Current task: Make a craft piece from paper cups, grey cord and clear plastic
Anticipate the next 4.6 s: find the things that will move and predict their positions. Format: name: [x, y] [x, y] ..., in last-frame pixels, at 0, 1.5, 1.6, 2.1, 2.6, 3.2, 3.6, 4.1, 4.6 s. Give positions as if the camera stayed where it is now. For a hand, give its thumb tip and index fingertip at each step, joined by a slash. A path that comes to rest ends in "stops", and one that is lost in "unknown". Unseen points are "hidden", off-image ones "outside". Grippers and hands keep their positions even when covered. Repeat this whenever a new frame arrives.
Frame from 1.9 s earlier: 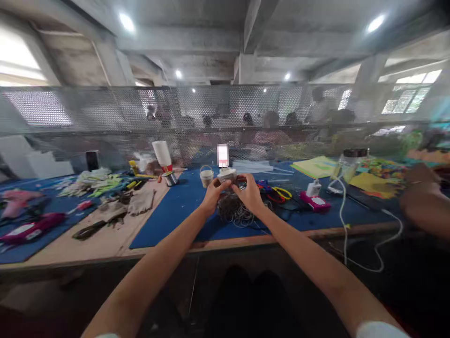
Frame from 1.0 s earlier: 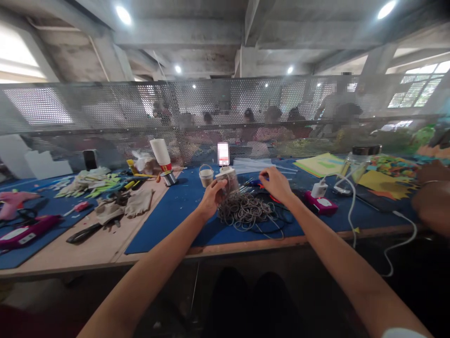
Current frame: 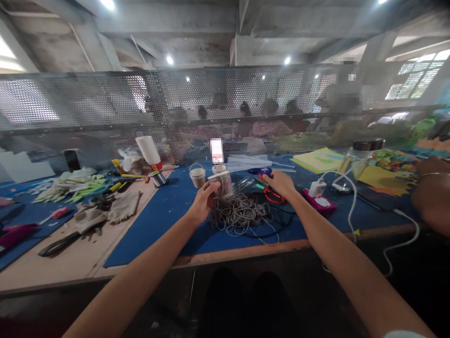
blue hot glue gun: [262, 173] [245, 177] [243, 180] [242, 183] [241, 183] [243, 183] [244, 182] stops
right hand: [264, 176]/[269, 178] [243, 183]/[246, 182] [241, 185]/[245, 183] [241, 188]/[244, 185] [241, 190]/[244, 186] [242, 189]/[246, 186] [242, 187]/[247, 186] stops

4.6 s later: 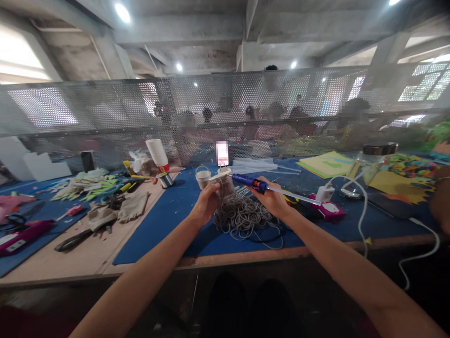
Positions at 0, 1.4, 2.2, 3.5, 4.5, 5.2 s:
blue hot glue gun: [252, 182] [262, 168] [272, 175] [276, 182] [271, 185] [271, 185]
left hand: [221, 184]/[226, 179] [216, 184]/[226, 178] [220, 184]/[223, 181] [224, 186]/[222, 185] [222, 184]/[214, 179] [225, 186]/[219, 179]
right hand: [249, 188]/[254, 187] [255, 177]/[259, 185] [268, 177]/[272, 186] [273, 183]/[284, 186] [222, 190]/[228, 187] [236, 177]/[238, 179]

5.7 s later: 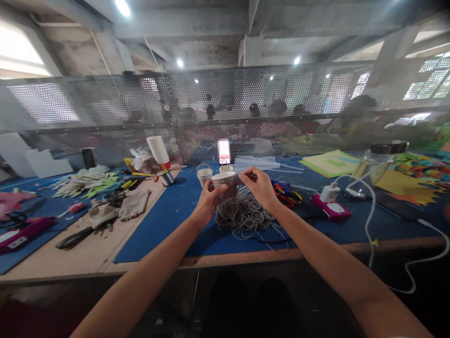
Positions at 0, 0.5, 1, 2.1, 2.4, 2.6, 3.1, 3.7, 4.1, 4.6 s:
left hand: [227, 185]/[223, 177] [227, 186]/[226, 178] [226, 187]/[227, 178] [224, 186]/[231, 179] [221, 183]/[230, 177] [222, 183]/[228, 180] [225, 184]/[228, 181] [226, 185]/[233, 181] [225, 184]/[230, 180] [223, 183]/[226, 176]
right hand: [240, 176]/[242, 179] [240, 176]/[243, 179] [240, 177]/[242, 180] [243, 172]/[240, 178] [234, 180]/[236, 177] [231, 184]/[236, 177] [233, 183]/[239, 177] [235, 181]/[239, 179] [241, 176]/[239, 179] [233, 185]/[236, 181]

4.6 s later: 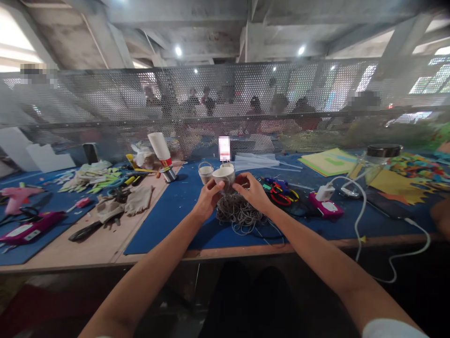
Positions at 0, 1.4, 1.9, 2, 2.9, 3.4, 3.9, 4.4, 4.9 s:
blue hot glue gun: [271, 181] [274, 181] [276, 170] [275, 170] [275, 176] stops
red and yellow scissors: [281, 192] [281, 192] [281, 192] [281, 192] [281, 192] [278, 194] [276, 194] [272, 174] [291, 168]
right hand: [233, 185]/[236, 180] [280, 183]/[285, 180] [279, 174]/[284, 171] [278, 174]/[282, 171] [291, 187]/[288, 187] [277, 190]/[276, 190] [279, 194]/[282, 195] [275, 182]/[277, 182] [285, 175]/[285, 172]

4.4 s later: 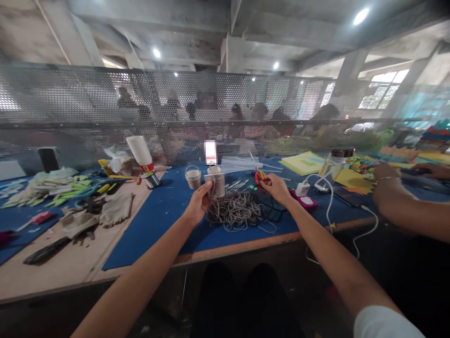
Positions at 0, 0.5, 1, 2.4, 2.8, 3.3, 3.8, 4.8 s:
cord-wrapped paper cup: [210, 185] [211, 186] [209, 184] [209, 179] [213, 180] [222, 185] [223, 181] [222, 181]
red and yellow scissors: [258, 174] [273, 168] [256, 162] [234, 187] [236, 183] stops
left hand: [212, 182]/[216, 182] [214, 184]/[217, 182] [210, 182]/[217, 181] [205, 175]/[211, 173] [210, 177]/[214, 178] [218, 183]/[213, 185] [221, 185]/[217, 181] [217, 183]/[211, 184]
right hand: [261, 182]/[262, 182] [269, 175]/[268, 173] [248, 169]/[254, 165] [235, 192]/[231, 191] [232, 190]/[231, 195] [228, 187]/[234, 185] stops

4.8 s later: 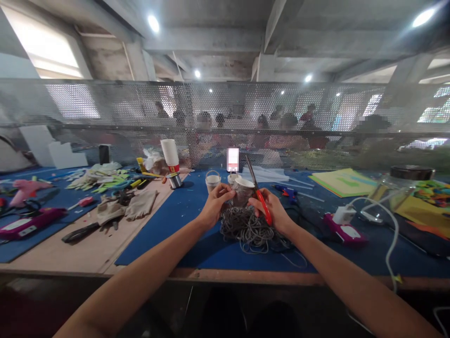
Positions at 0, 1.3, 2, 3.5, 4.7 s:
cord-wrapped paper cup: [243, 190] [232, 185] [231, 186] [235, 186] [235, 187]
red and yellow scissors: [259, 193] [255, 202] [253, 205] [257, 205] [258, 205]
left hand: [237, 191]/[230, 192] [230, 187]/[221, 187] [228, 187]/[220, 187] [233, 191]/[223, 189] [234, 190]/[222, 188]
right hand: [249, 198]/[255, 198] [250, 211]/[245, 211] [251, 211]/[252, 222] [252, 211]/[257, 220] [253, 211]/[264, 219]

